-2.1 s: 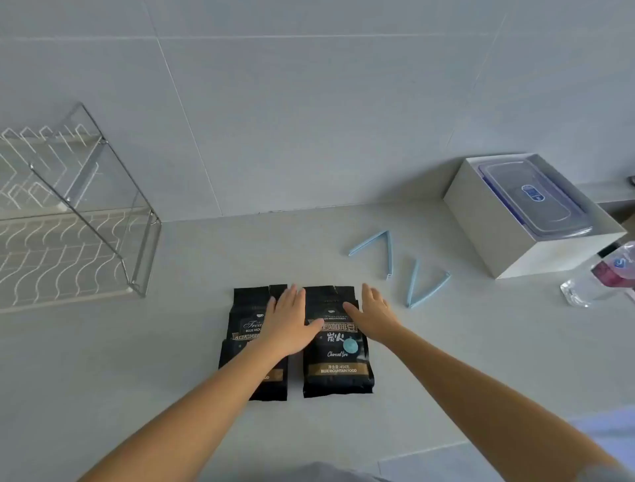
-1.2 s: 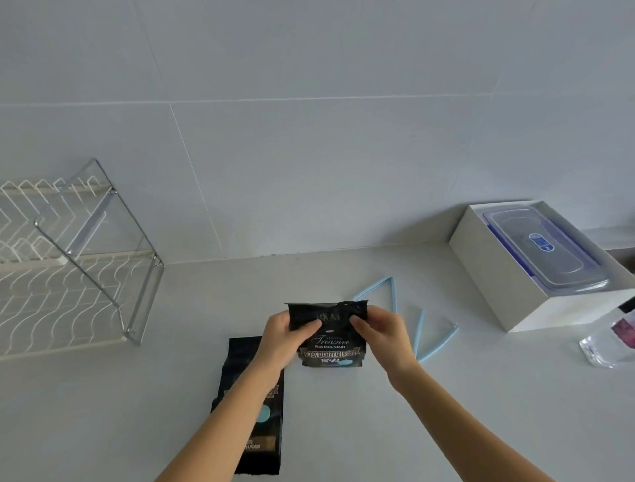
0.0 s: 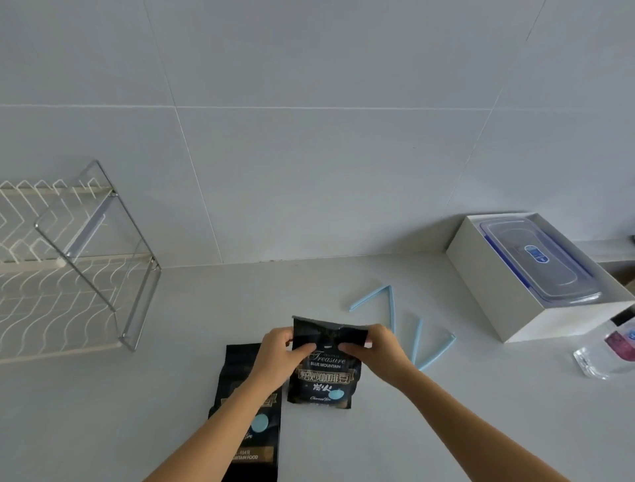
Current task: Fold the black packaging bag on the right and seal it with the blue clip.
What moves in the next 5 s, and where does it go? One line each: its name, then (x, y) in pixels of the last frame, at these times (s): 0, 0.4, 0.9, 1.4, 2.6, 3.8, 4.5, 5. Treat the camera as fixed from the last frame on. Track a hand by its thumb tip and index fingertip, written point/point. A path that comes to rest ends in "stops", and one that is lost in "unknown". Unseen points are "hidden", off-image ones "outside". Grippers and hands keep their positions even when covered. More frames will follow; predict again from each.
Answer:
blue sealing clip: (427, 350) (427, 350) (427, 350) (427, 350) (427, 350) (405, 315) (322, 347) (319, 347)
left hand: (315, 341)/(316, 334) (306, 337)/(309, 338) (306, 343)/(307, 338) (305, 346)/(307, 323) (319, 355)/(317, 348) (318, 345)/(314, 342) (317, 351)/(313, 336) (318, 351)/(308, 342)
right hand: (341, 344)/(340, 343) (334, 341)/(331, 338) (342, 339)/(353, 319) (355, 342)/(341, 320) (337, 347)/(337, 346) (413, 349)/(415, 346) (351, 342)/(355, 330) (347, 341)/(351, 323)

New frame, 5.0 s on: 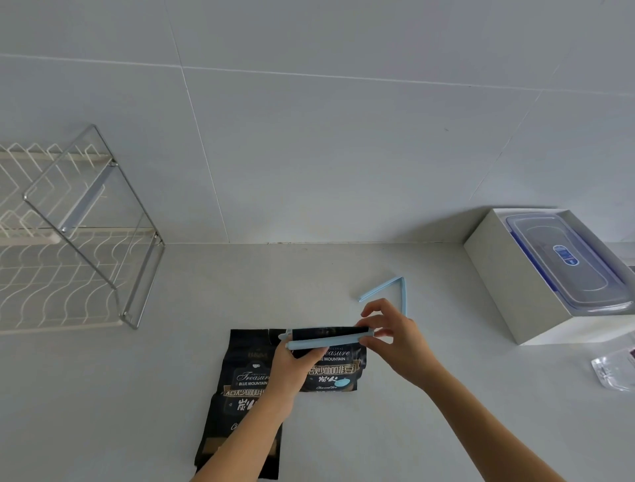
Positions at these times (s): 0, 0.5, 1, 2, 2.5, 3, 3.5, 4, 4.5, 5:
black coffee bag: (333, 362) (328, 362) (326, 377) (317, 374) (317, 372) (319, 373) (317, 379) (310, 378) (309, 366) (335, 354)
blue sealing clip: (329, 341) (319, 339) (317, 344) (321, 340) (325, 341) (331, 342) (332, 355) (330, 352) (323, 349) (343, 340)
left hand: (328, 344)/(318, 334) (329, 343)/(320, 335) (303, 353)/(307, 351) (288, 342)/(282, 343) (287, 336)/(287, 345) (295, 329)/(303, 327) (296, 343)/(305, 342) (298, 340)/(307, 345) (298, 335)/(305, 335) (306, 325)/(319, 317)
right hand: (360, 337)/(365, 319) (336, 338)/(324, 315) (286, 343)/(292, 334) (284, 334)/(293, 336) (286, 342)/(287, 331) (293, 334)/(304, 339) (294, 347)/(303, 351) (289, 339)/(304, 347) (294, 333)/(304, 342) (352, 330)/(348, 328)

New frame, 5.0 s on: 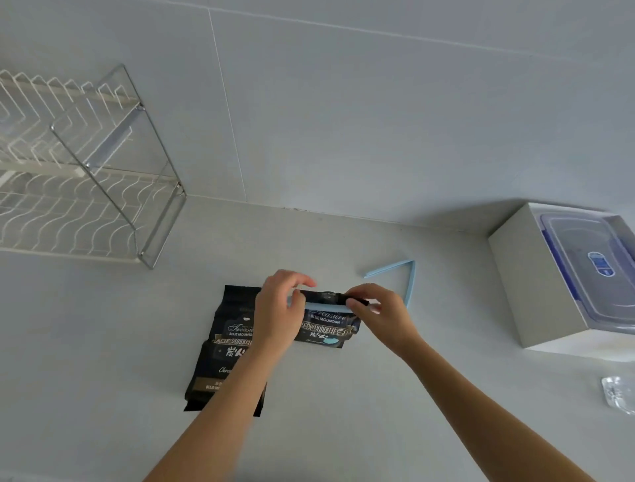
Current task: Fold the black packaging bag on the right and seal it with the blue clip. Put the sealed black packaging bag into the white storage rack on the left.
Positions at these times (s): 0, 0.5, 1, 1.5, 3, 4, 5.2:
black coffee bag: (325, 321) (324, 329) (322, 331) (318, 333) (315, 337) (323, 321) (176, 324)
blue sealing clip: (329, 307) hidden hidden hidden hidden (334, 289) (147, 284)
left hand: (301, 289)/(314, 284) (361, 294)/(351, 292) (352, 289)/(339, 292) (353, 297)/(345, 289) (347, 310)/(328, 309) (316, 312)/(307, 291) (137, 322)/(121, 312)
right hand: (346, 302)/(343, 299) (363, 274)/(332, 291) (357, 289)/(342, 298) (351, 282)/(337, 292) (350, 295)/(333, 300) (332, 306)/(342, 304) (185, 309)/(195, 283)

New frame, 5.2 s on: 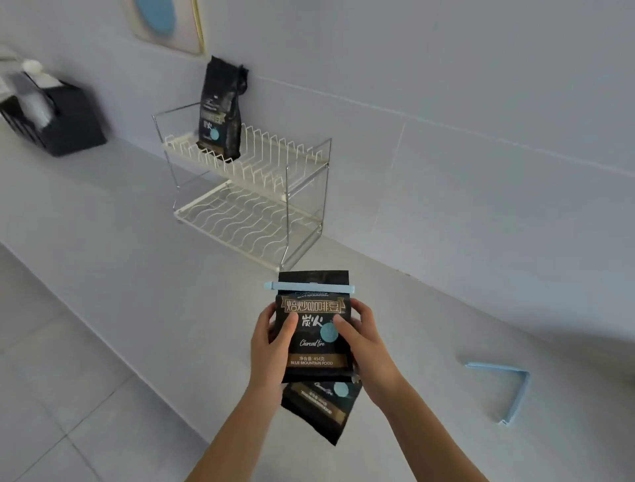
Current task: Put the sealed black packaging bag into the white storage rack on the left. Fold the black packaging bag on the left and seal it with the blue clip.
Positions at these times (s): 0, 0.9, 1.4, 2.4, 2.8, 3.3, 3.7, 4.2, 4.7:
black coffee bag: (315, 326) (271, 130) (264, 158) (258, 150) stops
black coffee bag: (322, 403) (322, 403) (322, 403) (322, 403) (322, 403) (329, 390) (371, 374) (420, 384) (431, 392)
blue sealing clip: (311, 287) (277, 104) (269, 138) (262, 125) stops
left hand: (295, 312)/(284, 301) (239, 100)/(234, 97) (244, 130)/(244, 127) (286, 177)/(279, 141) (352, 295)/(341, 274) (336, 358)/(328, 354) (367, 351)/(366, 346) (410, 370)/(414, 367) (417, 371)/(422, 371)
right hand: (332, 316)/(341, 301) (273, 106)/(274, 94) (253, 130)/(259, 125) (291, 183)/(312, 159) (357, 288)/(375, 275) (367, 375)/(369, 381) (393, 368)/(390, 370) (439, 393)/(438, 388) (456, 393)/(458, 398)

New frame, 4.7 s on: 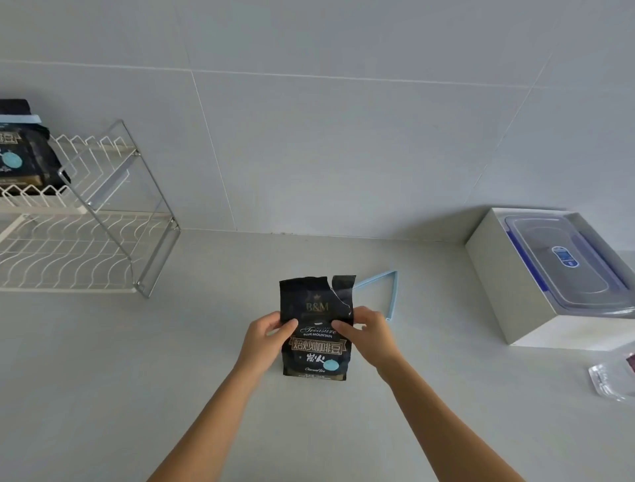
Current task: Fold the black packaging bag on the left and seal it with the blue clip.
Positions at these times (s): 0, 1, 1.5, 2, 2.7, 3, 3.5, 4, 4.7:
black coffee bag: (316, 329) (312, 349) (317, 342) (317, 342) (325, 324) (323, 318) (317, 318) (318, 340) (318, 338)
left hand: (295, 319)/(300, 317) (298, 335)/(298, 331) (301, 325)/(303, 325) (296, 329)/(298, 327) (305, 315)/(305, 310) (303, 319)/(302, 316) (296, 320)/(281, 301) (303, 337)/(307, 327) (302, 329)/(304, 326)
right hand: (332, 320)/(337, 323) (329, 336)/(326, 331) (344, 327)/(347, 335) (339, 331)/(346, 337) (348, 314)/(356, 325) (350, 304)/(363, 316) (342, 320)/(346, 292) (339, 334)/(334, 324) (384, 309)/(376, 300)

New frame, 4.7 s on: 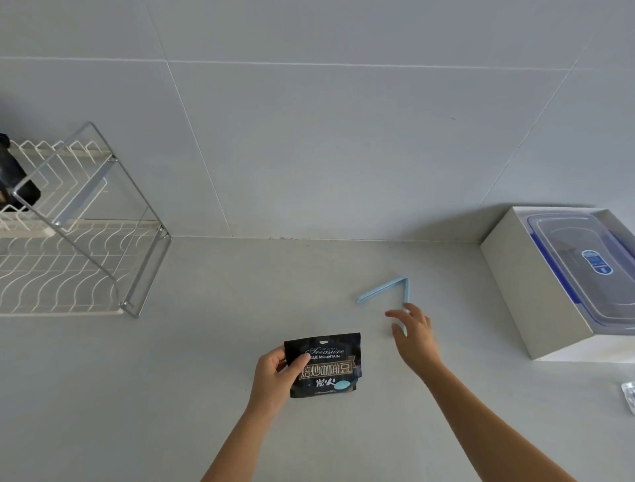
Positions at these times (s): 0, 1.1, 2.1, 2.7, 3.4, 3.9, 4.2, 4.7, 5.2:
black coffee bag: (324, 366) (322, 365) (322, 368) (322, 370) (310, 381) (308, 383) stops
blue sealing clip: (395, 289) (386, 359) (348, 339) (321, 354) (313, 357) (310, 352) (312, 353) (317, 359) (319, 359)
left hand: (307, 356)/(309, 352) (306, 355)/(307, 351) (306, 357)/(308, 348) (304, 357)/(309, 352) (303, 364)/(298, 376) (295, 370)/(296, 375) (277, 354)/(294, 360) (276, 351)/(300, 351) (277, 353)/(300, 351)
right hand: (395, 325)/(387, 315) (395, 368)/(398, 359) (367, 344)/(363, 339) (341, 353)/(344, 331) (288, 360)/(285, 343) (279, 355)/(279, 348) (277, 354)/(281, 347) (272, 361)/(279, 352) (276, 362)/(280, 351)

